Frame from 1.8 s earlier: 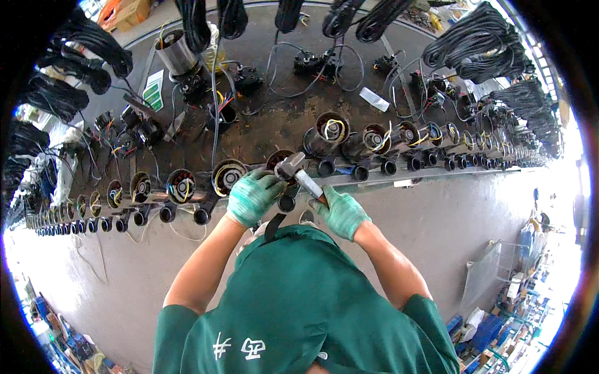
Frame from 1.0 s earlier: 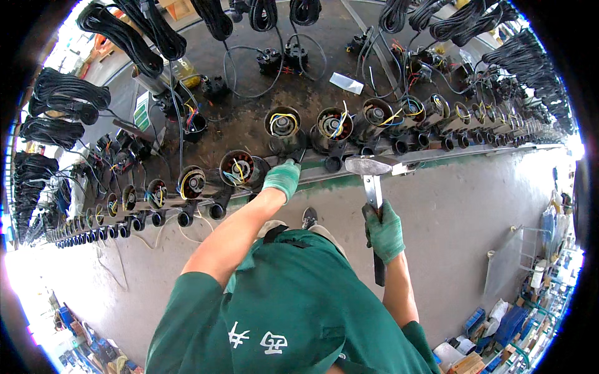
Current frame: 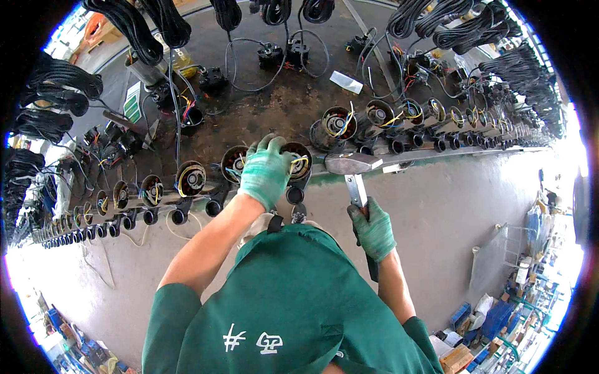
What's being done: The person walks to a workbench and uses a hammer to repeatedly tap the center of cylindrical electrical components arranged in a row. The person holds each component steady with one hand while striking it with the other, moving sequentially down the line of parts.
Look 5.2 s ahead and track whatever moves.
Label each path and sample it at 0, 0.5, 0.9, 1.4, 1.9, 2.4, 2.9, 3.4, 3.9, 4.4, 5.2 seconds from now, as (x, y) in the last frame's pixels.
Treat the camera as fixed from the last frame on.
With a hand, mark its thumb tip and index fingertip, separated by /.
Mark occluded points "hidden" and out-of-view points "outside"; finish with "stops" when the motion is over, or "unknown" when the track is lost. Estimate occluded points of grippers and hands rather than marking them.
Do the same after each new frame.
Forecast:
steel hammer with black grip: (358, 196) (325, 180) (330, 172) (322, 174) (326, 175) (324, 173) (327, 172) (323, 175) (326, 175) (327, 172) (409, 172)
left hand: (289, 168)/(286, 159) (302, 197)/(302, 189) (301, 197)/(304, 184) (300, 195)/(305, 184) (300, 194)/(308, 183) (299, 194)/(307, 184) (299, 196)/(302, 184) (299, 191)/(301, 182) (299, 191)/(300, 184) (298, 189)/(302, 182) (327, 183)/(330, 172)
right hand: (351, 208)/(355, 210) (326, 200)/(338, 195) (329, 193)/(340, 188) (328, 194)/(340, 188) (329, 194)/(340, 186) (327, 195)/(341, 189) (327, 190)/(342, 187) (325, 192)/(339, 187) (326, 191)/(340, 186) (325, 189)/(340, 185) (400, 179)/(404, 181)

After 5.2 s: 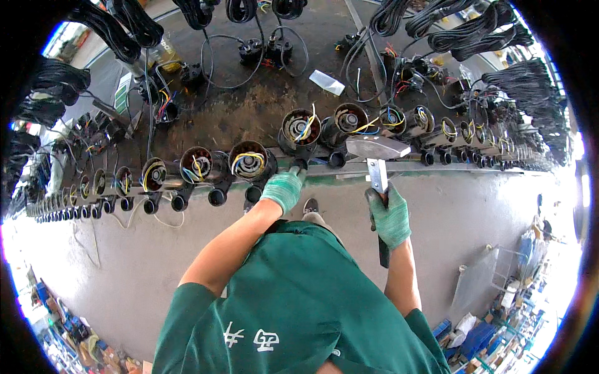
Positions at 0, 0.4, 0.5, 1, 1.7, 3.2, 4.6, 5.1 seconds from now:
steel hammer with black grip: (379, 185) (392, 188) (392, 188) (378, 184) (329, 174) (337, 175) (396, 188) (400, 186)
cylindrical pump housing with wires: (300, 134) (291, 157) (292, 157) (304, 155) (300, 157) (303, 157) (286, 155) (286, 155)
cylindrical pump housing with wires: (344, 125) (344, 125) (344, 125) (344, 125) (344, 125) (344, 125) (327, 149) (345, 152)
left hand: (296, 186)/(300, 176) (295, 199)/(295, 193) (297, 200)/(295, 194) (307, 166)/(306, 153) (286, 180)/(293, 171) (288, 178)/(293, 167) (325, 191)/(328, 186) (342, 170)/(340, 149)
right hand: (367, 192)/(373, 194) (383, 198)/(384, 200) (384, 198)/(384, 200) (370, 194)/(373, 197) (332, 198)/(344, 192) (338, 193)/(350, 191) (390, 190)/(394, 190) (394, 188)/(395, 192)

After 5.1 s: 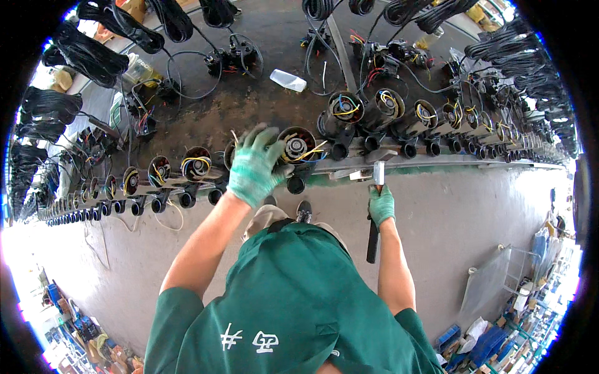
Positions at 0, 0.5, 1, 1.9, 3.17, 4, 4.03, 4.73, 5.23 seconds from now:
steel hammer with black grip: (378, 182) (323, 169) (333, 167) (334, 175) (396, 177) (397, 179) (396, 179) (407, 173) (373, 165)
cylindrical pump housing with wires: (297, 150) (299, 151) (303, 151) (304, 152) (281, 149) stops
cylindrical pump housing with wires: (343, 114) (343, 114) (343, 114) (343, 114) (327, 121) (348, 149) stops
left hand: (290, 169)/(284, 147) (286, 168)/(289, 154) (288, 167)/(288, 156) (287, 168)/(289, 156) (333, 174)/(334, 158) (351, 158)/(348, 144) (351, 150)/(348, 134) (333, 141)/(332, 130) (332, 145)/(335, 133)
right hand: (371, 186)/(373, 190) (326, 190)/(339, 180) (325, 185)/(342, 179) (323, 190)/(339, 187) (393, 187)/(400, 188) (393, 187)/(397, 186) (392, 186)/(397, 186) (403, 181)/(403, 186) (378, 185)/(387, 181)

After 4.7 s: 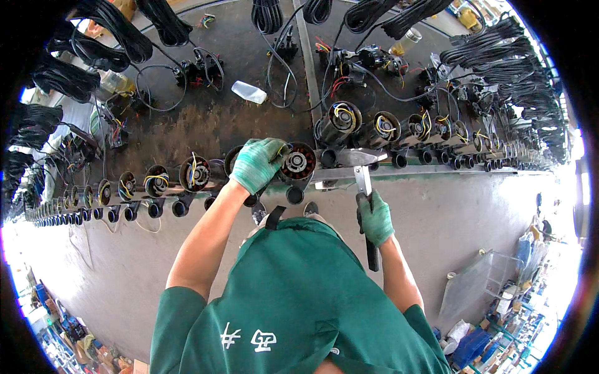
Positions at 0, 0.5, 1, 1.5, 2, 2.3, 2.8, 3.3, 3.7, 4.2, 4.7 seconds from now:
steel hammer with black grip: (364, 187) (323, 181) (328, 176) (317, 181) (366, 183) (385, 194) (387, 192) (387, 192) (392, 192) (362, 179) (366, 176)
cylindrical pump housing with wires: (341, 123) (341, 123) (341, 123) (341, 123) (341, 123) (341, 123) (326, 144) (351, 161) (341, 158) stops
left hand: (284, 157)/(284, 145) (282, 161)/(285, 149) (281, 158)/(286, 148) (282, 159)/(286, 150) (297, 165)/(301, 142) (344, 187)/(345, 169) (319, 185)/(321, 180) (340, 172)/(338, 153) (324, 150)/(334, 139) (329, 153)/(343, 139) (331, 141)/(337, 135)
right hand: (358, 196)/(360, 201) (328, 201)/(339, 197) (329, 193)/(341, 191) (318, 200)/(331, 193) (359, 195)/(364, 193) (379, 201)/(383, 206) (382, 198)/(386, 198) (383, 198)/(387, 199) (387, 201)/(388, 207) (363, 199)/(372, 194) (366, 196)/(375, 195)

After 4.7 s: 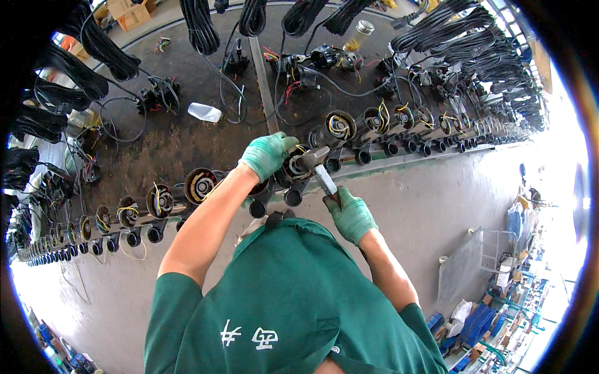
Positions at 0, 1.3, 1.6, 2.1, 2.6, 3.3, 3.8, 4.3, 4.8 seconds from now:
steel hammer with black grip: (326, 180) (324, 181) (324, 178) (358, 175) (385, 181) (383, 182) (392, 170) (358, 169) (366, 165)
cylindrical pump housing with wires: (298, 165) (299, 162) (300, 162) (298, 164) (280, 165) stops
cylindrical pump housing with wires: (337, 128) (337, 128) (337, 128) (337, 128) (337, 128) (318, 163) (343, 158) (336, 157) (337, 158)
left hand: (287, 150)/(293, 143) (295, 148)/(296, 143) (295, 147)/(296, 143) (288, 148)/(290, 142) (339, 180)/(344, 170) (329, 201)/(325, 197) (332, 163)/(336, 130) (325, 149)/(326, 141) (325, 151)/(326, 141)
right hand: (327, 200)/(337, 198) (325, 199)/(336, 196) (323, 197)/(333, 190) (353, 189)/(361, 189) (383, 187)/(387, 189) (382, 188)/(385, 187) (389, 181)/(391, 183) (366, 186)/(372, 183) (369, 182)/(376, 180)

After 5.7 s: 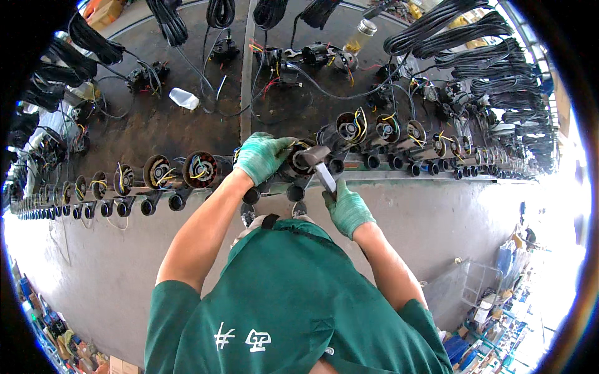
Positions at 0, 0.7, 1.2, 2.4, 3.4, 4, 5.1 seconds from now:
steel hammer with black grip: (325, 177) (372, 179) (384, 193) (383, 189) (391, 179) (373, 181) (405, 184)
cylindrical pump housing with wires: (346, 130) (346, 130) (329, 134) (348, 160) (343, 161) (343, 160) (351, 161)
left hand: (288, 152)/(291, 143) (285, 153)/(287, 141) (330, 187)/(331, 175) (360, 169)/(360, 153) (341, 193)/(354, 184) (343, 194)/(357, 185) (363, 185)/(369, 177)
right hand: (326, 194)/(337, 188) (367, 191)/(373, 192) (379, 199)/(383, 200) (380, 195)/(381, 198) (383, 195)/(391, 187) (372, 199)/(382, 195) (403, 196)/(407, 196)

